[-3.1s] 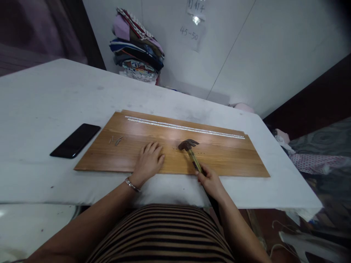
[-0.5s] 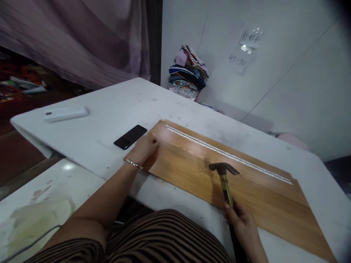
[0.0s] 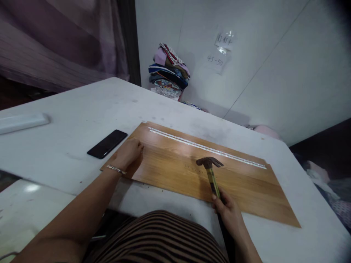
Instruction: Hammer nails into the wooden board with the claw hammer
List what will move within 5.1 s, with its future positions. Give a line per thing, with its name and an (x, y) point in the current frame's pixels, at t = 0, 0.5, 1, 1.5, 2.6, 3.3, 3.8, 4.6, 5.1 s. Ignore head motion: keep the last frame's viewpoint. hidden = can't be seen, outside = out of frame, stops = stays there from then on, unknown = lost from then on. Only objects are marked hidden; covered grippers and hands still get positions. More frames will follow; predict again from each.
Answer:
claw hammer with yellow and black handle: hidden (214, 188) (214, 190) (220, 193) (219, 193) (216, 190) stops
small metal nail: hidden hidden (181, 154) (198, 159) (196, 166) stops

